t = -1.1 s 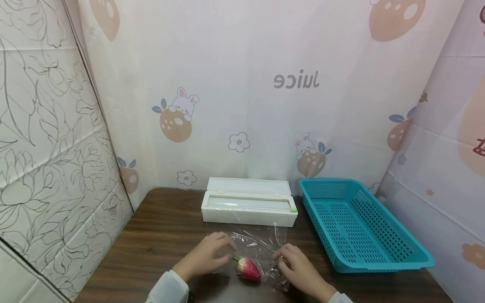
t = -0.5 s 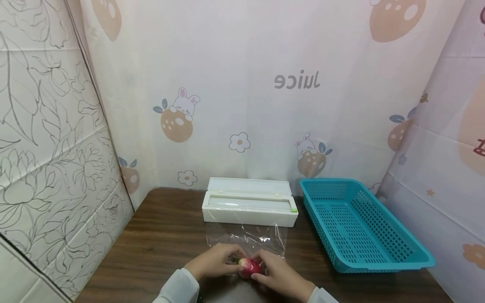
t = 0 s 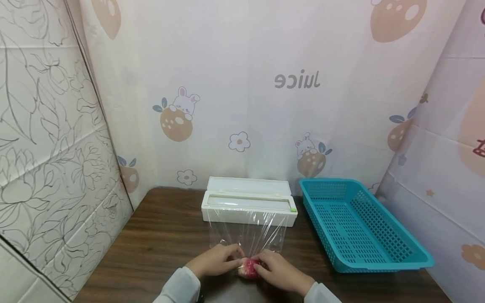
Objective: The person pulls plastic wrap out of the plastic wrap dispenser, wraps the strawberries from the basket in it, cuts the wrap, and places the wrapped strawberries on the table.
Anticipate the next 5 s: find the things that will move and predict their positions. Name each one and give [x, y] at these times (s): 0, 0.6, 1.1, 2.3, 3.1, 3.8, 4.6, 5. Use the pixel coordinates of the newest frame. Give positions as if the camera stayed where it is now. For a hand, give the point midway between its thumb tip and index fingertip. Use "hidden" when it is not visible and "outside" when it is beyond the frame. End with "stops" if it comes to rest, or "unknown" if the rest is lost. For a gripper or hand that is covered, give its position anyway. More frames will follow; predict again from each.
red strawberry: [249, 268] [250, 265] [250, 266] [251, 249] [249, 239] [249, 233] stops
clear plastic wrap sheet: [248, 244] [248, 243] [248, 243] [249, 236] [250, 231] [249, 230] [246, 231] [241, 233]
left hand: [251, 263] [253, 260] [249, 265] [252, 249] [250, 238] [251, 234] [241, 224] [221, 204]
right hand: [259, 266] [262, 264] [261, 271] [262, 253] [262, 238] stops

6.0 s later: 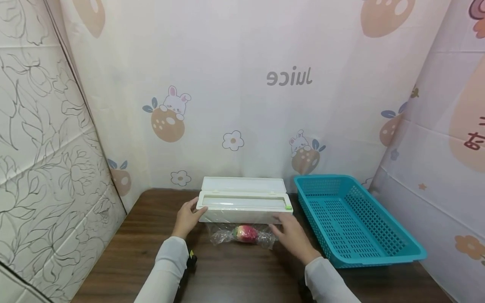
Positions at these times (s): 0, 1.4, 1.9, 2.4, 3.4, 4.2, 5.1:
green slide cutter: [289, 207] [287, 208] [286, 208] [286, 208] [278, 207] [274, 206] [262, 207]
right hand: [278, 222] [289, 211] [288, 211] [288, 212] [284, 211] [279, 207] [268, 207]

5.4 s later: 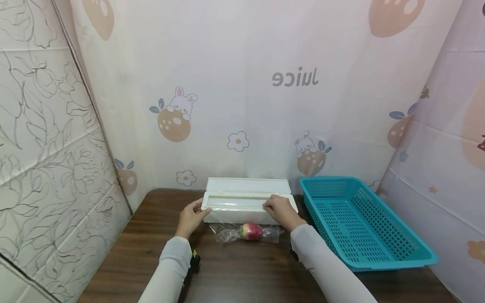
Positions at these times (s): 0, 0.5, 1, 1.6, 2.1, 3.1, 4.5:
green slide cutter: [266, 207] [260, 207] [255, 207] [252, 207] [243, 207] [230, 206] [220, 206]
right hand: [271, 208] [266, 208] [261, 208] [256, 208] [248, 208] [235, 208] [226, 207]

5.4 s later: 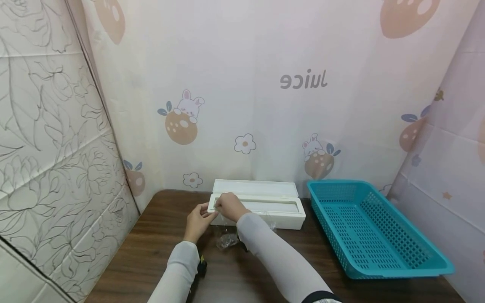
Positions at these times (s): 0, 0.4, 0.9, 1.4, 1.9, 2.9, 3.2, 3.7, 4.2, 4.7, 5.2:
red strawberry: [251, 236] [251, 236] [251, 236] [251, 236] [251, 236] [249, 233] [251, 234] [254, 240] [257, 250] [261, 258] [262, 258]
clear plastic wrap sheet: [228, 240] [228, 240] [228, 240] [228, 240] [228, 240] [253, 239] [254, 239] [256, 244] [258, 251] [261, 255] [262, 257]
left hand: [220, 209] [219, 209] [219, 210] [220, 210] [220, 211] [252, 233] [253, 236] [255, 241] [258, 248] [260, 258] [259, 256]
right hand: [223, 209] [218, 208] [218, 208] [220, 211] [234, 209] [259, 230] [261, 234] [264, 240] [268, 249] [271, 258] [271, 256]

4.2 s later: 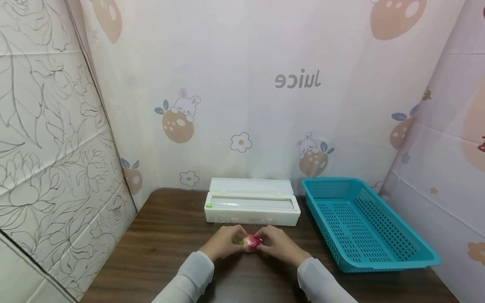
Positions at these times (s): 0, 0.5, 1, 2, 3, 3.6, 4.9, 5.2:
clear plastic wrap sheet: [250, 237] [252, 241] [254, 241] [256, 244] [259, 244] [256, 243] [254, 239] [256, 239]

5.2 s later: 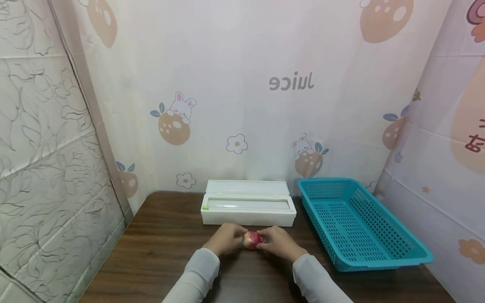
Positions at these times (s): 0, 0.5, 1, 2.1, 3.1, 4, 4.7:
red strawberry: [252, 240] [252, 237] [252, 236] [252, 235] [255, 235] [253, 216] [255, 212]
clear plastic wrap sheet: [252, 240] [252, 237] [252, 236] [250, 237] [255, 235] [253, 216] [255, 212]
left hand: [252, 238] [255, 234] [256, 238] [255, 232] [261, 239] [263, 220] [261, 213]
right hand: [263, 242] [263, 239] [262, 238] [261, 238] [262, 243] [265, 217] [273, 212]

